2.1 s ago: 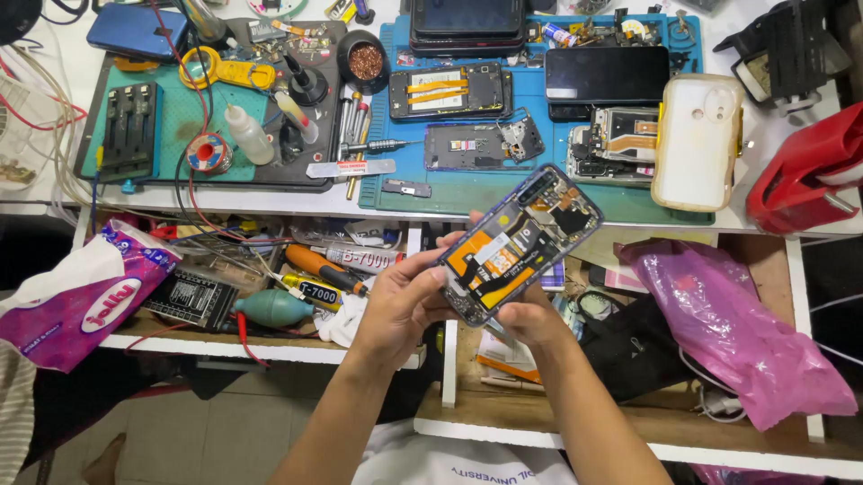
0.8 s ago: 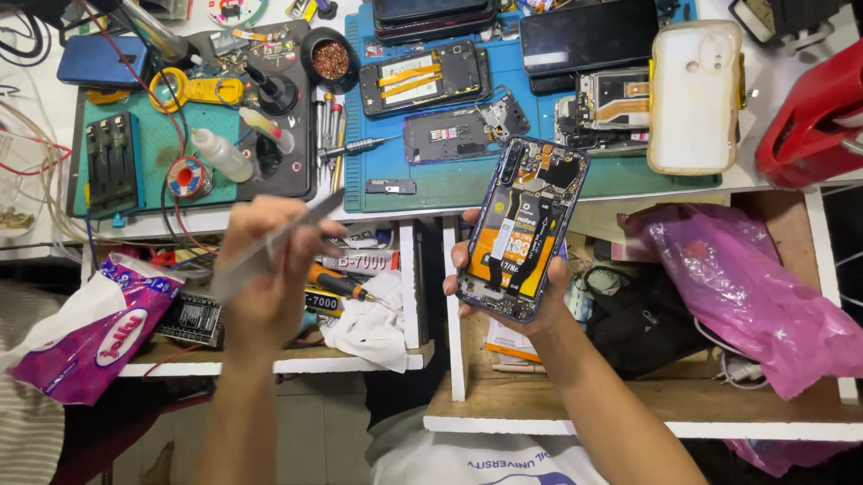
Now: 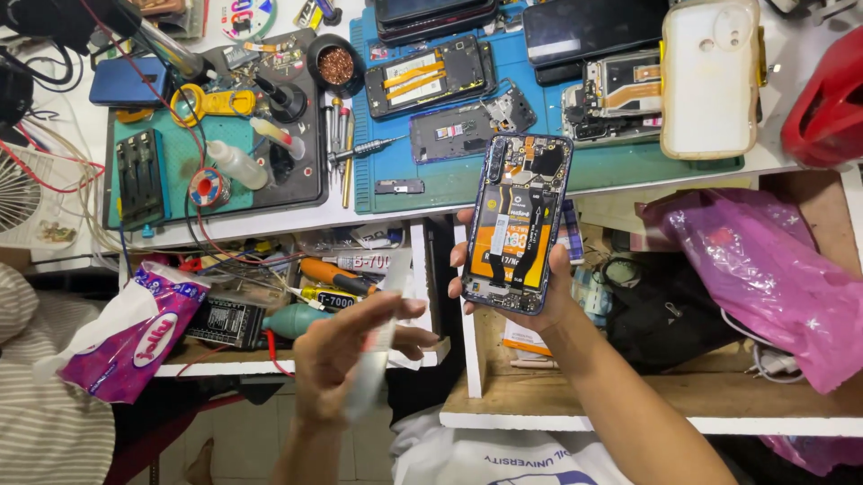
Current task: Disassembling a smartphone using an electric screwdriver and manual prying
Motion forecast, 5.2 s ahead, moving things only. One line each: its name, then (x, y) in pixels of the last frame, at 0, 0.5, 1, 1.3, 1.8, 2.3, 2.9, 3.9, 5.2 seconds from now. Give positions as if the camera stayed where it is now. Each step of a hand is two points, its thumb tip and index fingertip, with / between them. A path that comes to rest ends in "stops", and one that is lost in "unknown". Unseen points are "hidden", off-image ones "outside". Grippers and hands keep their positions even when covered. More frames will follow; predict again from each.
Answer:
blue smartphone body: (516, 224) (506, 229) (503, 241) (501, 240) (497, 244) (482, 248) (475, 245) (477, 238) (434, 243)
flat metal pry blade with red label: (379, 333) (421, 353) (430, 347) (443, 357) (441, 364) (445, 356) (440, 344) (353, 180) (354, 183)
left hand: (386, 337)/(395, 296) (441, 336)/(455, 318) (452, 326)/(467, 317) (452, 322)/(468, 323) (449, 320)/(462, 319) (448, 321)/(463, 319) (424, 331)/(458, 319) (341, 191)/(323, 162) (452, 268)/(448, 216)
right hand: (560, 251)/(463, 217) (550, 263)/(452, 232) (540, 285)/(445, 242) (541, 288)/(444, 243) (532, 296)/(445, 246) (509, 292)/(436, 258) (502, 286)/(436, 250) (458, 292)/(450, 226) (440, 302)/(444, 220)

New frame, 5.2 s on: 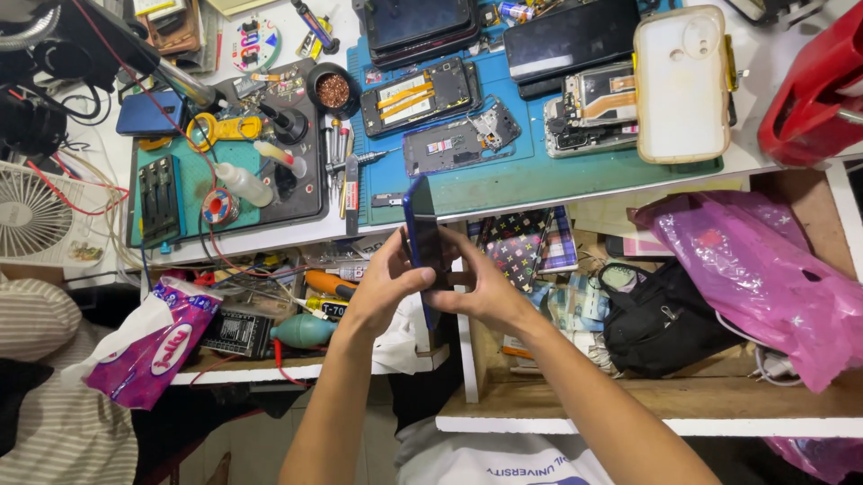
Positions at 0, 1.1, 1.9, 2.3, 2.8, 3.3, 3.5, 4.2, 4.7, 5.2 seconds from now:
blue smartphone body: (421, 249) (385, 254) (434, 254) (439, 247) (440, 241) (439, 242) (440, 241) (438, 236) (446, 232) (449, 240)
black phone display panel: (427, 242) (386, 254) (434, 254) (433, 247) (435, 242) (432, 240) (433, 240) (404, 235) (405, 230) (392, 246)
left hand: (436, 272)/(434, 224) (374, 276)/(412, 220) (407, 329)/(472, 211) (400, 280)/(436, 196) (443, 268)/(419, 207) (424, 263)/(414, 207) (421, 265)/(412, 209) (392, 257)/(395, 207) (400, 267)/(405, 220) (389, 281)/(395, 251)
right hand: (426, 306)/(431, 228) (462, 257)/(437, 233) (474, 260)/(420, 268) (471, 280)/(421, 250) (433, 278)/(439, 219) (431, 278)/(426, 231) (436, 277)/(427, 239) (435, 266)/(424, 244) (445, 269)/(431, 250) (448, 284)/(434, 248)

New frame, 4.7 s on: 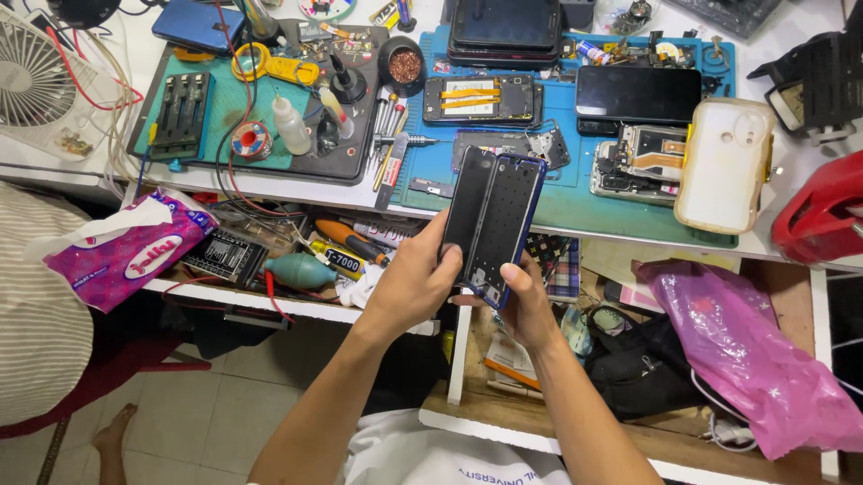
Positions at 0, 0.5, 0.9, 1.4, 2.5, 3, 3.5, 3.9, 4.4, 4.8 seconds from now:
blue smartphone body: (507, 229) (500, 238) (488, 247) (481, 251) (508, 236) (507, 238) (515, 237) (504, 240) (496, 245) (489, 251)
black phone display panel: (468, 216) (447, 228) (426, 249) (419, 251) (453, 221) (458, 219) (463, 212) (443, 224) (432, 238) (425, 248)
left hand: (454, 249)/(469, 207) (435, 261)/(447, 233) (452, 241)/(454, 241) (440, 244)/(441, 226) (444, 261)/(446, 246) (462, 290)/(470, 255) (470, 287)/(467, 283) (419, 247)/(383, 207) (431, 269)/(427, 257) (423, 269)/(423, 264)
right hand: (502, 262)/(480, 242) (492, 279)/(478, 242) (485, 287)/(480, 280) (471, 288)/(463, 269) (487, 271)/(479, 263) (487, 264)/(482, 265) (491, 265)/(484, 257) (486, 270)/(486, 272) (480, 277)/(478, 272) (486, 289)/(476, 282)

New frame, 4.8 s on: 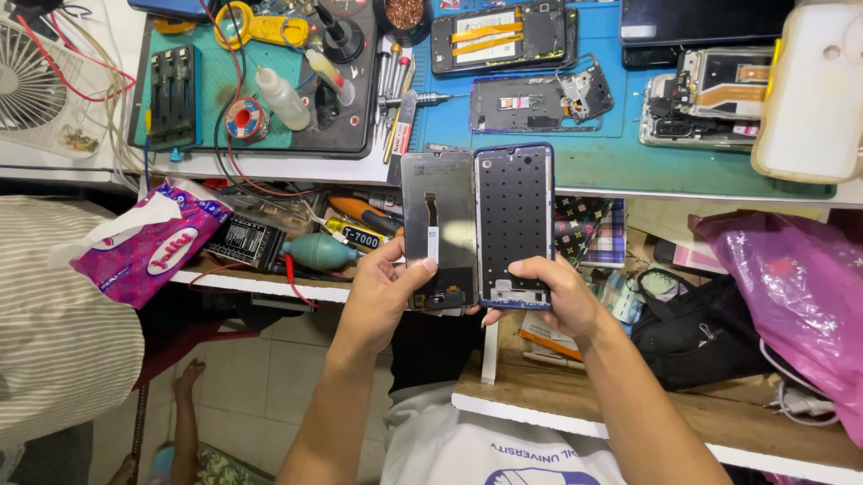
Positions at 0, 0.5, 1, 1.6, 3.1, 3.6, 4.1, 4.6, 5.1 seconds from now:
blue smartphone body: (515, 226) (523, 229) (528, 226) (519, 225) (503, 241) (500, 255) (529, 232) (610, 225) (552, 288)
black phone display panel: (440, 232) (446, 232) (453, 226) (447, 224) (426, 254) (417, 265) (299, 224) (422, 218) (592, 164)
left hand: (439, 257)/(439, 249) (434, 258)/(438, 246) (437, 241)/(445, 233) (450, 240)/(450, 251) (466, 238)/(460, 272) (436, 253)/(449, 267) (299, 212)/(323, 208) (431, 241)/(445, 205) (602, 211)/(609, 153)
right hand: (513, 271)/(501, 263) (515, 277)/(493, 259) (519, 274)/(497, 255) (514, 266)/(498, 255) (494, 273)/(478, 259) (497, 287)/(477, 272) (516, 262)/(490, 248) (574, 259)/(553, 203) (575, 331)/(520, 340)

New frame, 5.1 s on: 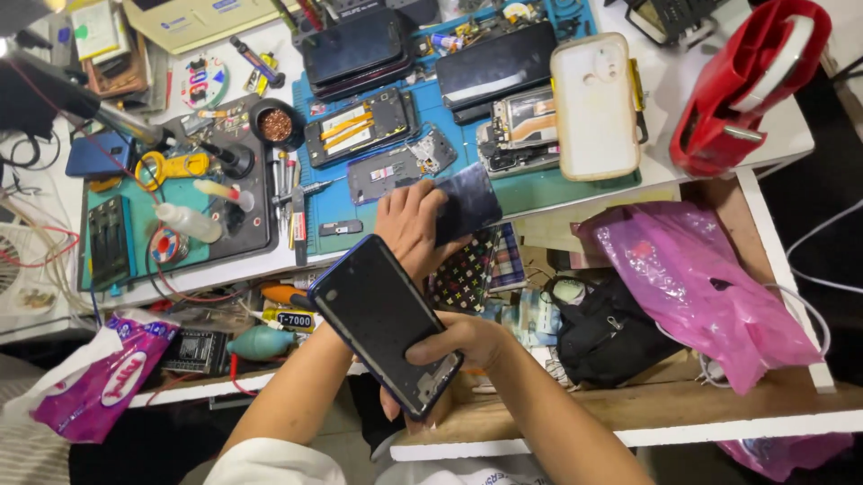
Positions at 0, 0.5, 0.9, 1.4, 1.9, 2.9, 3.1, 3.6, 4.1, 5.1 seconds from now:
blue smartphone body: (386, 325) (417, 272) (431, 228) (436, 237) (463, 219) (401, 258) (378, 277) (300, 315) (291, 297) (426, 225)
black phone display panel: (456, 206) (379, 235) stops
orange and black electric screwdriver: (287, 295) (287, 295) (287, 295) (287, 295) (287, 295) (281, 332) (260, 337) (244, 419) outside (276, 393)
crumpled white tissue: (344, 345) (344, 345) (344, 345) (344, 345) (344, 345) (339, 320) (309, 326) (297, 320) stops
left hand: (466, 243)/(444, 198) (387, 273)/(370, 219) (266, 259)/(264, 251) (285, 189)/(295, 190) (221, 234)/(232, 215) (270, 346)/(283, 312) (255, 351)/(272, 308) (258, 404)/(248, 333) (229, 477)/(232, 425) (274, 476)/(260, 367)
right hand: (405, 356)/(373, 376) (424, 294)/(380, 315) (438, 246)/(397, 224) (478, 241)/(398, 233) (506, 231)/(421, 212) (440, 251)/(357, 264) (413, 267)/(341, 289) (323, 289)/(273, 334) (303, 278)/(267, 308) (458, 236)/(393, 224)

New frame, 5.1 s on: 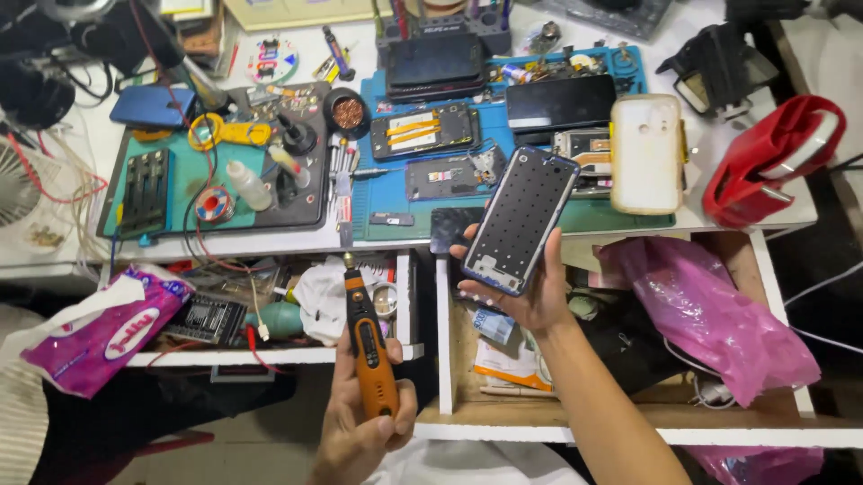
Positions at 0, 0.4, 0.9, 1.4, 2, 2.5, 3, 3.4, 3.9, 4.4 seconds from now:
blue smartphone body: (522, 220) (545, 243) (525, 240) (538, 250) (545, 256) (536, 256) (526, 254) (525, 248) (516, 252) (511, 254)
orange and black electric screwdriver: (369, 349) (419, 343) (398, 338) (441, 382) (448, 377) (438, 369) (425, 357) (410, 359) (400, 361) (399, 365)
left hand: (389, 417)/(363, 320) (443, 405)/(400, 303) (395, 346)/(397, 300) (451, 384)/(449, 333) (453, 375)/(456, 331) (446, 365)/(447, 322) (435, 352)/(434, 311) (419, 354)/(416, 312) (411, 361)/(414, 315) (406, 361)/(408, 320)
right hand: (556, 232)/(485, 215) (560, 286)/(505, 218) (512, 282)/(503, 214) (515, 276)/(515, 218) (513, 281)/(517, 226) (507, 280)/(507, 227) (501, 280)/(494, 232) (526, 253)/(492, 226) (531, 240)/(478, 238) (527, 236)/(475, 238)

